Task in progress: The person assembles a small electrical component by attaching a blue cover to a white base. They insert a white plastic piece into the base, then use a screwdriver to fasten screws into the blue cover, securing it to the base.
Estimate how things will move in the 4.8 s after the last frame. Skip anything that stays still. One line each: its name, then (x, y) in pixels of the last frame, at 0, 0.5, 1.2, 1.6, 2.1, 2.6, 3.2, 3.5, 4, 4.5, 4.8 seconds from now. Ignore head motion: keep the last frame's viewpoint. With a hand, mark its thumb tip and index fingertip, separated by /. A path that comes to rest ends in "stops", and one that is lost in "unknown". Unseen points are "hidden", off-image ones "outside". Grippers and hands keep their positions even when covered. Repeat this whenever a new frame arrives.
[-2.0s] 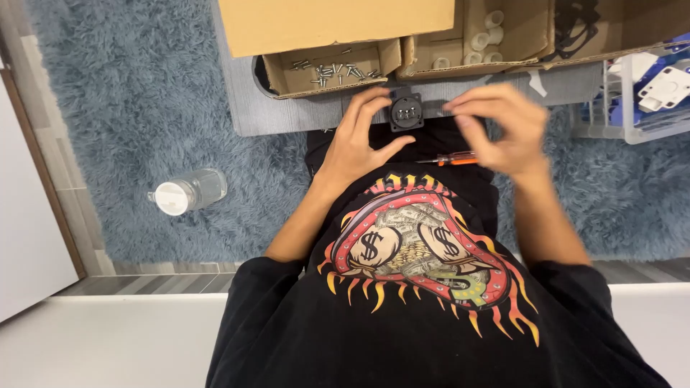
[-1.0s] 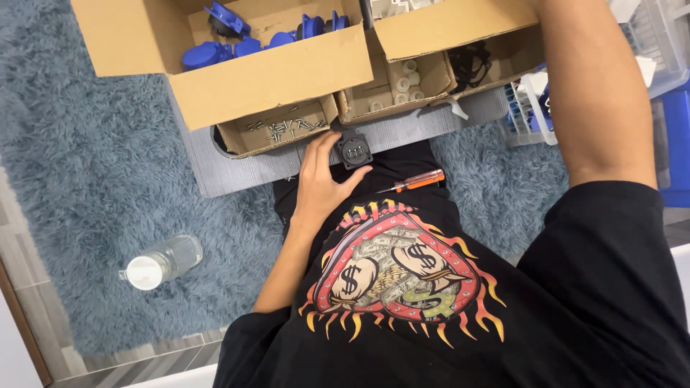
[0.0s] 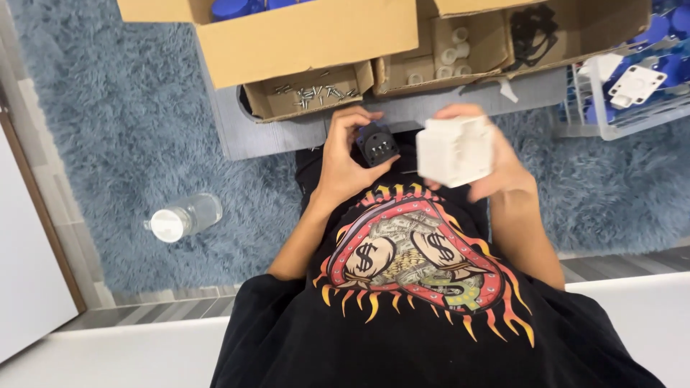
blue socket cover with black back: (376, 145) (353, 151) (401, 153) (401, 153) (403, 161) (400, 166) (384, 167) stops
white plastic base: (455, 151) (416, 136) (411, 132) (412, 132) (397, 136) (395, 139) (381, 139) (375, 137) (376, 136) stops
left hand: (397, 157)/(368, 124) (378, 168)/(349, 119) (411, 167)/(402, 138) (419, 183)/(406, 135) (411, 177)/(384, 110) (413, 182)/(386, 115) (396, 181)/(370, 119) (387, 175)/(368, 122) (385, 174)/(370, 121) stops
right hand: (470, 211)/(441, 110) (397, 159)/(412, 103) (389, 158)/(399, 111) (387, 159)/(399, 115) (386, 177)/(392, 114) (411, 174)/(402, 122) (407, 166)/(396, 116) (459, 65)/(454, 60) (410, 59)/(432, 41) (406, 55)/(408, 47) (410, 58)/(414, 32)

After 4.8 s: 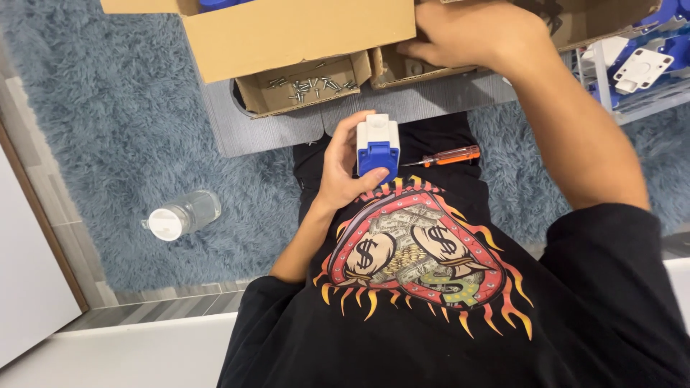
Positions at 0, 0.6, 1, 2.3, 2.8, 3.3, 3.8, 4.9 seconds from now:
blue socket cover with black back: (377, 161) (370, 155) (367, 153) (375, 158) (383, 164) (384, 167) (365, 162) (375, 191)
white plastic base: (377, 130) (371, 126) (369, 124) (370, 129) (374, 135) (377, 140) (368, 134) (379, 162)
small white threaded plug: hidden (447, 88) (414, 115) (400, 125) (402, 125) (404, 128) (400, 140) (408, 167)
left hand: (386, 169)/(371, 115) (380, 165)/(360, 113) (376, 163)/(353, 108) (386, 173)/(354, 109) (392, 178)/(355, 115) (390, 182)/(356, 118) (373, 177)/(362, 116) (381, 211)/(375, 139)
right hand: (406, 49)/(410, 21) (440, 95)/(459, 85) (413, 124)/(414, 109) (399, 129)/(399, 118) (402, 126)/(403, 116) (407, 124)/(402, 117) (399, 147)/(401, 140) (406, 177)/(398, 155)

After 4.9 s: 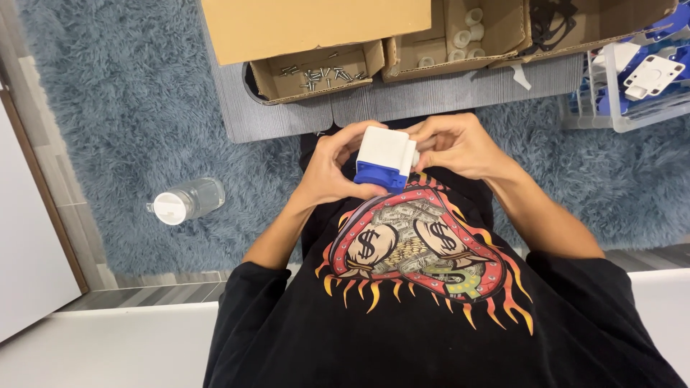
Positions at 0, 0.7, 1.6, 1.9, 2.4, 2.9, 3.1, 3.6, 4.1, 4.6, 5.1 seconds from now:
blue socket cover with black back: (381, 178) (389, 157) (380, 146) (379, 145) (403, 164) (383, 144) (375, 144) (377, 146) (372, 145) (372, 147) (321, 145)
white plastic base: (386, 149) (391, 129) (385, 119) (383, 118) (393, 136) (388, 118) (395, 128) (383, 119) (394, 131) (396, 130) (348, 132)
small white threaded plug: (415, 157) (423, 133) (415, 123) (413, 122) (421, 123) (416, 121) (411, 131) (413, 123) (410, 133) (428, 145) (399, 138)
left hand: (386, 198)/(384, 126) (398, 170)/(383, 109) (382, 151)/(371, 105) (384, 151)/(370, 106) (416, 179)/(374, 115) (384, 148)/(376, 110) (372, 142)/(383, 116) (377, 151)/(371, 109) (370, 142)/(383, 118) (369, 144)/(382, 116) (314, 143)/(335, 117)
right hand: (412, 167)/(405, 145) (421, 139)/(423, 128) (414, 128)/(414, 118) (414, 127)/(412, 117) (418, 122)/(420, 113) (414, 126)/(414, 127) (416, 132)/(409, 141) (412, 131)/(413, 121) (415, 142)/(410, 146) (416, 132)/(414, 125) (403, 147)/(398, 135)

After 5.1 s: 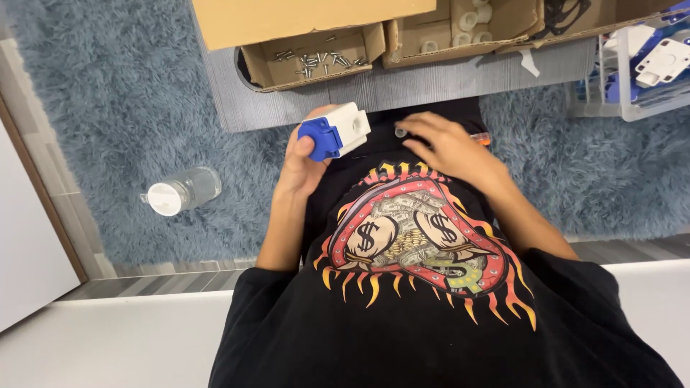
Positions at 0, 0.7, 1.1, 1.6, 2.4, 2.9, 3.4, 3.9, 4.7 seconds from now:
blue socket cover with black back: (319, 139) (331, 146) (347, 153) (354, 158) (382, 173) (382, 168) (372, 123) (366, 110) (365, 102)
white plastic base: (347, 125) (349, 123) (354, 125) (357, 128) (375, 143) (379, 139) (356, 114) (360, 109) (362, 105)
small white threaded plug: (401, 131) (420, 137) (402, 132) (395, 134) (407, 128) (411, 131) hidden hidden hidden
orange-handled screwdriver: (478, 139) (478, 139) (478, 139) (478, 139) (478, 139) (478, 139) (445, 152) (526, 156) (324, 85)
left hand: (312, 138)/(334, 109) (343, 151)/(348, 102) (368, 161)/(344, 101) (379, 168)/(349, 104) (409, 180)/(363, 118) (408, 175)/(369, 111) (390, 136)/(356, 96) (390, 131)/(355, 87) (392, 123)/(342, 91)
right hand: (405, 140)/(400, 128) (415, 148)/(418, 130) (402, 138)/(404, 123) (398, 138)/(397, 133) (410, 123)/(406, 121) (419, 134)/(407, 131) (456, 156)/(455, 136) (557, 150)/(574, 128) (410, 54)/(434, 25)

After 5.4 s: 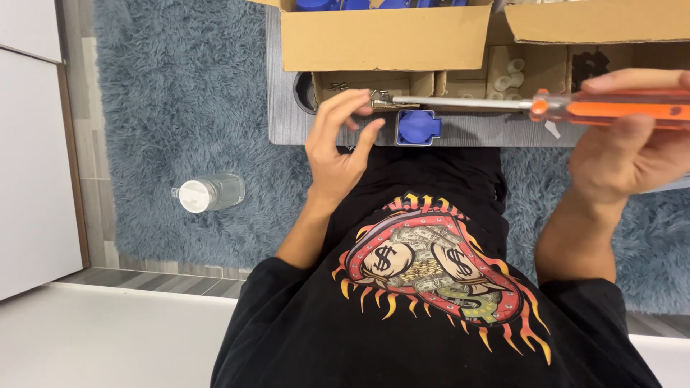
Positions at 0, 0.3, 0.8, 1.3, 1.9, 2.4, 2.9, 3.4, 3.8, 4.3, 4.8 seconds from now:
orange-handled screwdriver: (571, 107) (573, 116) (576, 118) (580, 121) (581, 105) (525, 107) (510, 105) (494, 115) (506, 107) (495, 118) (500, 118)
small metal screw: (381, 98) (385, 113) (378, 118) (381, 124) (428, 142) (439, 137) hidden hidden hidden hidden hidden
left hand: (377, 119)/(368, 102) (387, 120)/(382, 113) (380, 125)/(373, 122) (382, 129)/(375, 127) (437, 152)/(427, 141) (447, 150)/(435, 124) (442, 141)/(436, 128) stops
right hand: (646, 115)/(675, 70) (657, 124)/(671, 75) (668, 123)/(650, 89) (669, 132)/(643, 96) (649, 98)/(599, 64) (513, 112)/(575, 53) (499, 117)/(552, 46) (462, 120)/(508, 60) (446, 142)/(522, 51) (481, 133)/(500, 74) (441, 149)/(508, 73)

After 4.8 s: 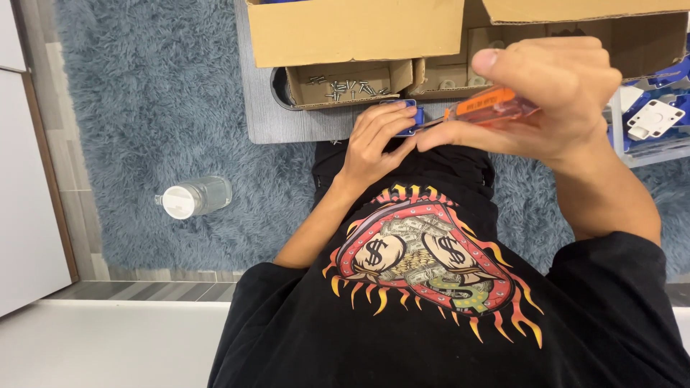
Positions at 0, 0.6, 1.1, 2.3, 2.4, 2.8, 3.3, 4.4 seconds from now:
orange-handled screwdriver: (474, 107) (465, 111) (480, 102) (470, 110) (467, 112) (460, 116) (471, 106) (462, 117)
right hand: (419, 141)/(480, 58) (454, 139)/(466, 86) (421, 137)/(484, 50) (414, 147)/(474, 65) (426, 162)/(464, 69) (459, 138)/(460, 85) (416, 127)/(462, 73) (415, 133)/(450, 81)

